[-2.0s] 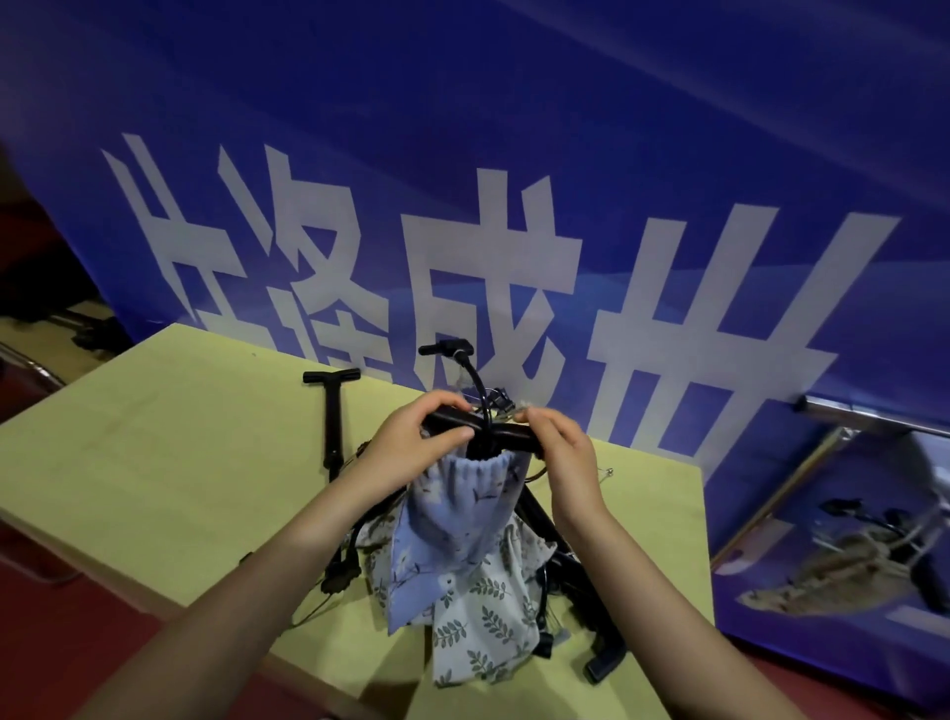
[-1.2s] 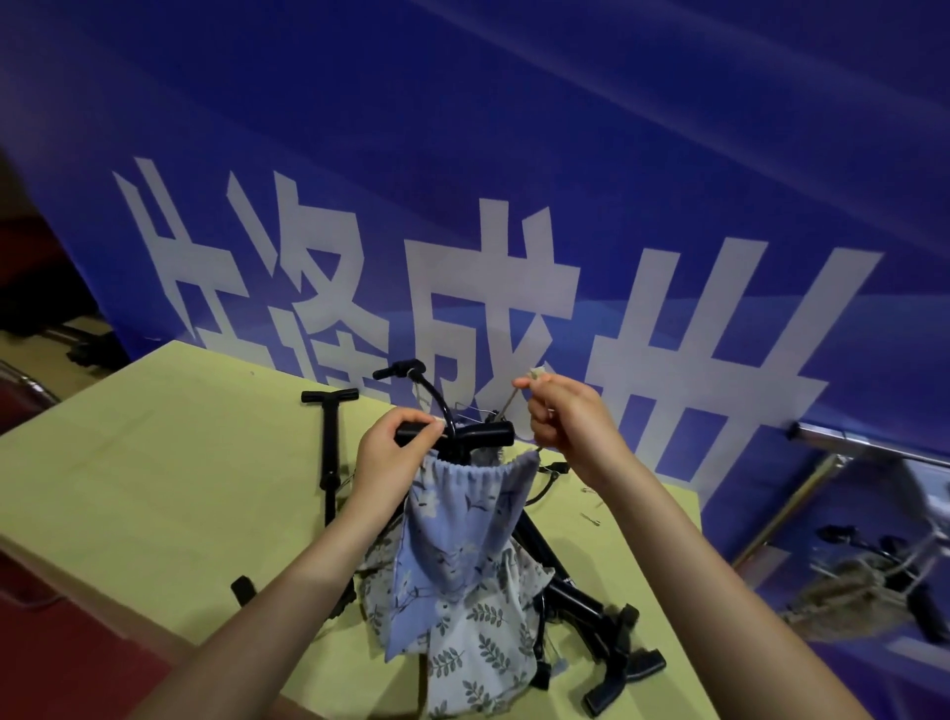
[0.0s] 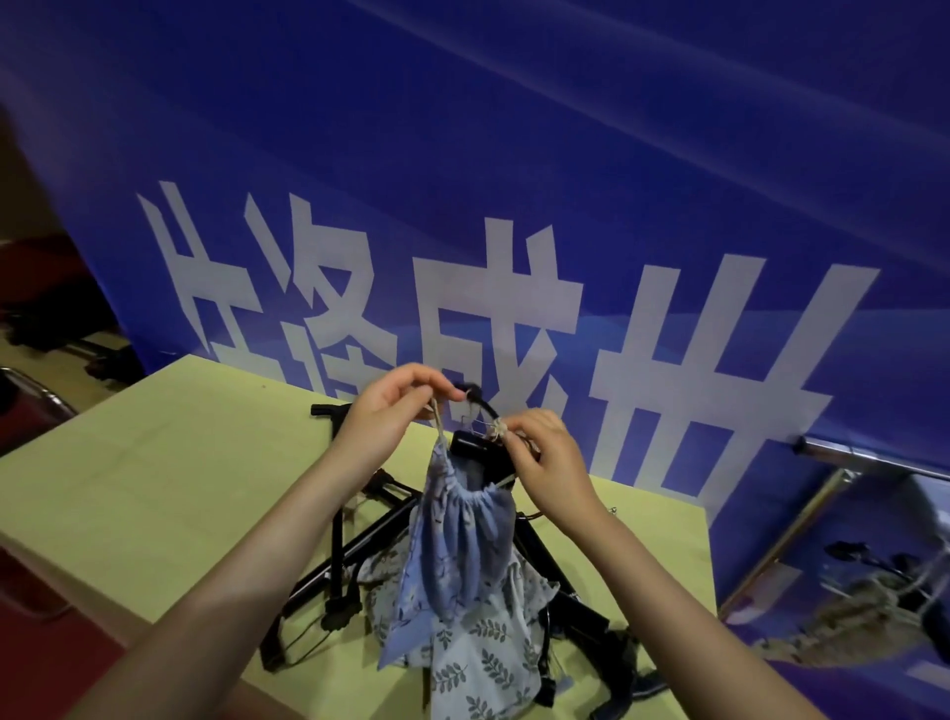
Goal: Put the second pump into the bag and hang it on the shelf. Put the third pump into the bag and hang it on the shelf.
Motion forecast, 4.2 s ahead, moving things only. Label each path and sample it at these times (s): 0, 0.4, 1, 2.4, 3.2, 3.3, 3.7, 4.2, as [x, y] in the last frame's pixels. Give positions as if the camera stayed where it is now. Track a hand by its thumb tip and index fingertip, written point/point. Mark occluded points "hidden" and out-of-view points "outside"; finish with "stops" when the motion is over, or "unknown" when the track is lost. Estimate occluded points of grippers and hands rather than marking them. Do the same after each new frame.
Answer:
blue patterned drawstring bag: [457, 549] [449, 556] [458, 525] [940, 719] outside outside [935, 705] outside
black hand pump with T-handle: [484, 463] [458, 468] [435, 418] outside outside outside outside outside
left hand: [427, 387]/[452, 389] [424, 390]/[453, 382] [436, 378]/[452, 368] outside outside outside outside outside
right hand: [505, 430]/[492, 432] [453, 415]/[428, 412] [435, 369]/[430, 379] outside outside outside outside outside

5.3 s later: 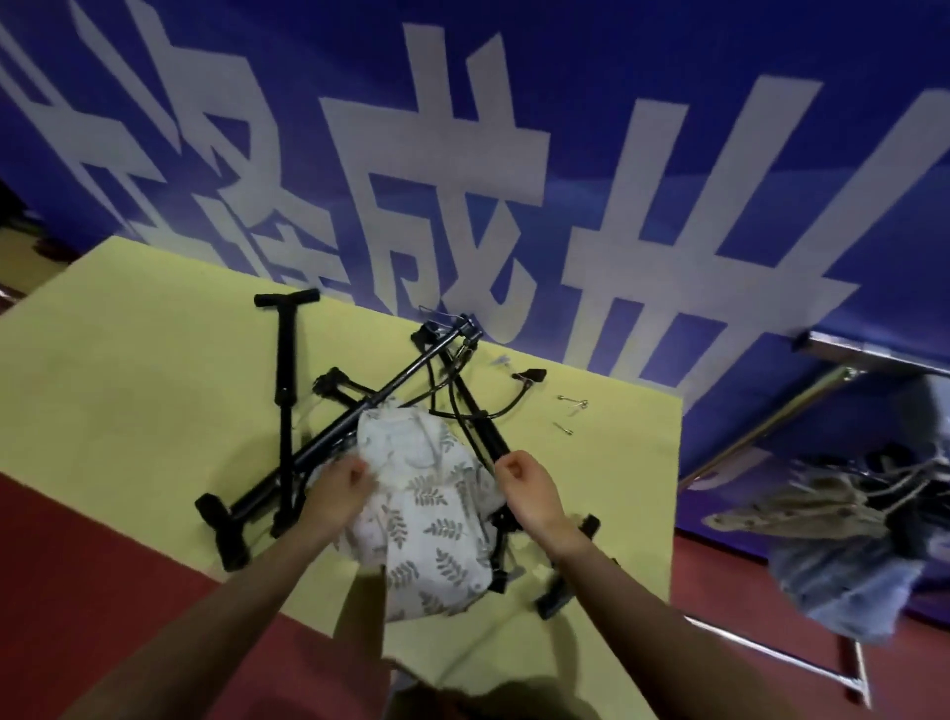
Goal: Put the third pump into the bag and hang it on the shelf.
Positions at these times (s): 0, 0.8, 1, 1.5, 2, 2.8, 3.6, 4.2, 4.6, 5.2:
white leaf-print drawstring bag: [427, 520] [425, 510] [428, 489] [448, 534] [428, 393] [469, 494] [467, 512] [482, 466] [462, 485] [467, 485]
left hand: [371, 478]/[368, 486] [325, 406]/[344, 420] [339, 391]/[369, 408] [427, 459]/[420, 470] [344, 336]/[369, 304] [467, 483]/[445, 442] [451, 437]/[443, 443] [425, 405]/[441, 409] [434, 410]/[443, 423] [444, 414]/[458, 425]
right hand: [499, 464]/[496, 474] [466, 452]/[458, 465] [483, 439]/[468, 443] [473, 505]/[482, 529] [501, 372]/[475, 339] [475, 431]/[462, 420] [533, 475]/[543, 464] [527, 434]/[520, 446] [567, 431]/[576, 429] [565, 445]/[565, 438]

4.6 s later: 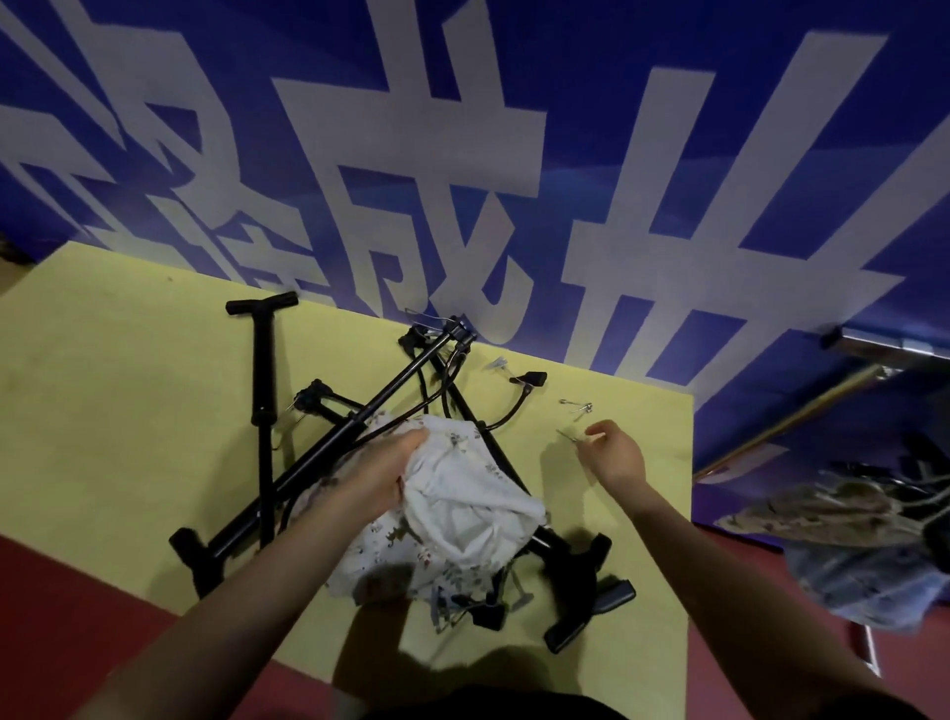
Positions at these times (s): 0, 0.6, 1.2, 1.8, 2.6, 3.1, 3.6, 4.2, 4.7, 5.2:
white leaf-print drawstring bag: [465, 508] [470, 503] [449, 502] [359, 523] [348, 546] [422, 551] [458, 556] stops
black hand pump with T-handle: [264, 419] [264, 419] [264, 419] [264, 419] [264, 419] [264, 419] [264, 419] [258, 424] [301, 393] [303, 359]
small metal inflation needle: [566, 435] [559, 446] [495, 472] hidden hidden hidden hidden hidden hidden hidden
left hand: [429, 432]/[440, 444] [440, 432]/[456, 443] [397, 439]/[423, 446] [285, 471]/[309, 468] [237, 502]/[265, 493] [306, 517]/[315, 515] [227, 528]/[235, 532] [206, 419]/[213, 426] [293, 375]/[302, 386] [291, 326]/[304, 333]
right hand: [575, 441]/[584, 438] [572, 454]/[572, 445] [510, 470]/[494, 473] [413, 523]/[403, 519] [398, 553]/[444, 541] [487, 492]/[489, 501] [363, 523]/[351, 527] [257, 543]/[272, 534] [340, 470]/[342, 467] [338, 416]/[324, 431]

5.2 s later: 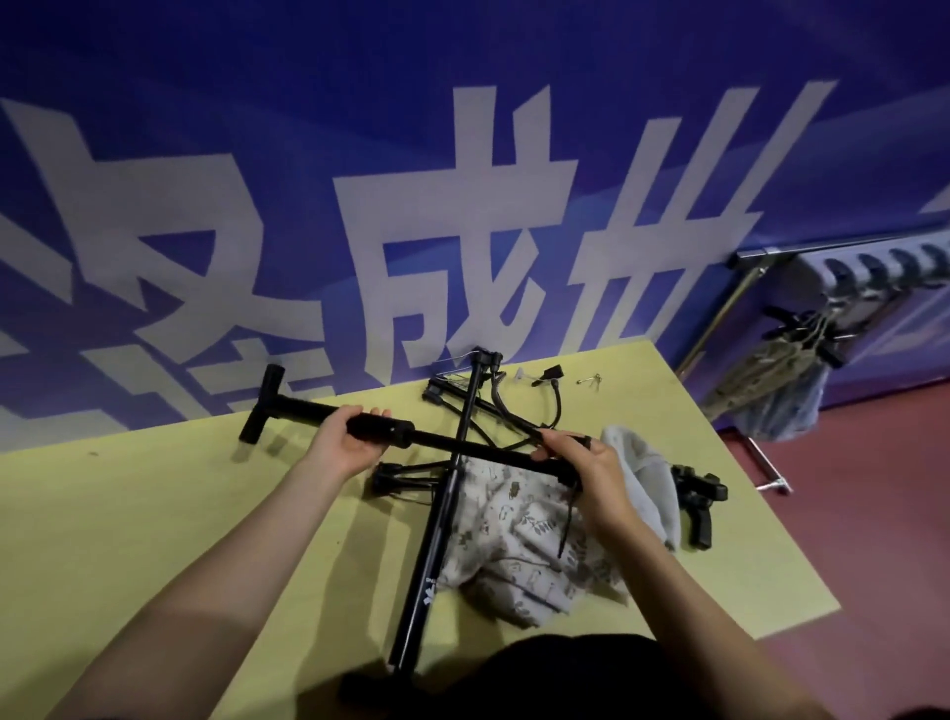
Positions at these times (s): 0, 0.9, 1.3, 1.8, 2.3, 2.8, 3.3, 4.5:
black hand pump with T-handle: [401, 434] [519, 404] [506, 454] [498, 452] [516, 447] [500, 449] [529, 467] [543, 532]
left hand: [368, 410]/[378, 412] [478, 388]/[487, 404] [477, 444]/[485, 461] [503, 441]/[504, 457] [564, 429]/[562, 442] [579, 426]/[551, 445] [596, 423]/[582, 437] [595, 477]/[574, 485]
right hand: [544, 434]/[535, 453] [736, 350]/[709, 377] [700, 384]/[693, 409] [684, 385]/[670, 415] [685, 397]/[670, 419] [658, 425]/[618, 446] [617, 426]/[589, 448] [629, 362]/[642, 362]

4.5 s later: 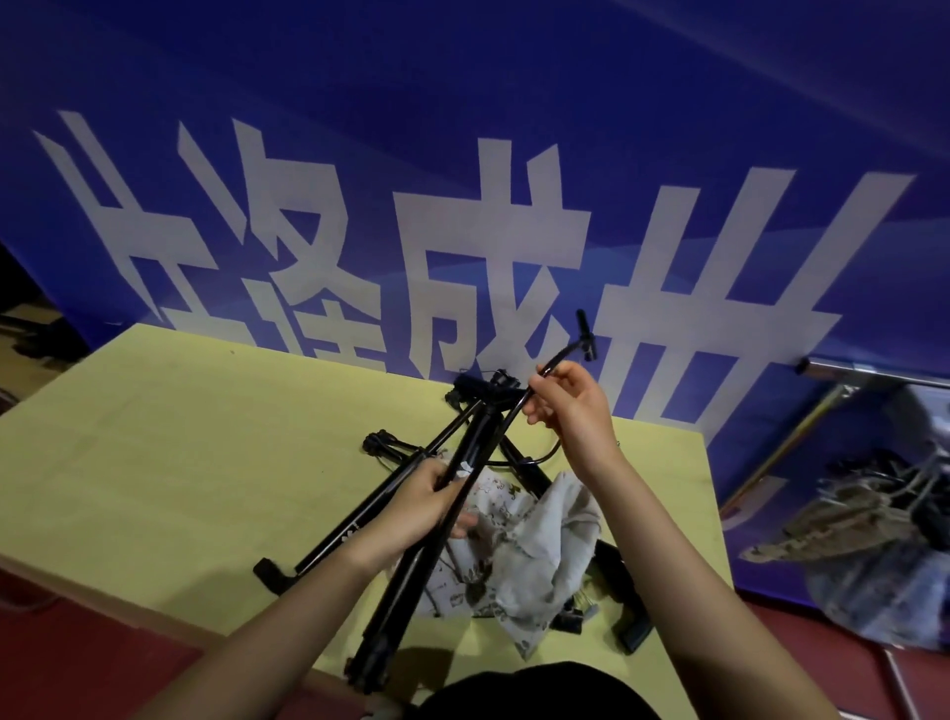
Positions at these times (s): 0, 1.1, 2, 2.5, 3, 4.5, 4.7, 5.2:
black hand pump with T-handle: [438, 520] [453, 554] [454, 547] [482, 514] [495, 519] [583, 465] [593, 465] [629, 468]
left hand: [476, 475]/[465, 480] [500, 505]/[509, 499] [495, 481]/[508, 502] [483, 486]/[482, 530] [491, 496]/[477, 546] [490, 463]/[491, 464] [502, 464]/[503, 467] [533, 483]/[541, 487]
right hand: [531, 379]/[538, 380] [542, 418]/[529, 433] [540, 432]/[550, 462] [581, 425]/[579, 449] [600, 455]/[599, 465] [583, 440]/[570, 457] [570, 453]/[555, 466] [606, 448]/[603, 463]

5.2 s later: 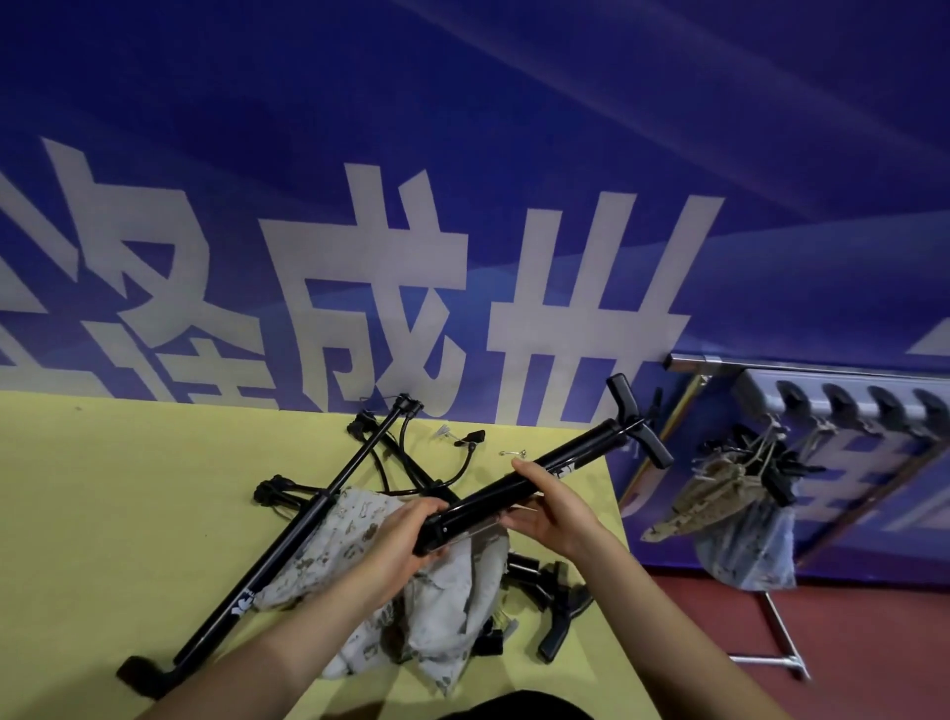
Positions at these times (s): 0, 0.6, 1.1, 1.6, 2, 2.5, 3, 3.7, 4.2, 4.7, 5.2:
white leaf-print drawstring bag: [453, 601] [463, 601] [439, 592] [407, 603] [410, 617] [406, 612] [389, 587] [393, 579] [389, 580] [385, 599] [370, 584]
black hand pump with T-handle: [527, 481] [562, 466] [500, 476] [427, 507] [403, 507] [378, 509] [363, 515] [350, 510] [377, 508] [387, 512] [379, 496]
left hand: [437, 511]/[447, 513] [441, 583]/[434, 596] [406, 507]/[429, 524] [366, 455]/[390, 467] [332, 454]/[373, 448] [346, 437]/[358, 438] [329, 433]/[344, 443] [352, 473]/[354, 469] [382, 481]/[383, 468] [377, 491]/[381, 497] [312, 487]/[312, 492]
right hand: [503, 465]/[503, 480] [543, 468]/[537, 471] [466, 501]/[462, 494] [407, 544]/[407, 500] [400, 521]/[394, 506] [403, 522]/[395, 545] [427, 529]/[425, 546] [450, 504]/[465, 519] [435, 429]/[430, 431] [400, 443]/[409, 458] [389, 431]/[399, 451]

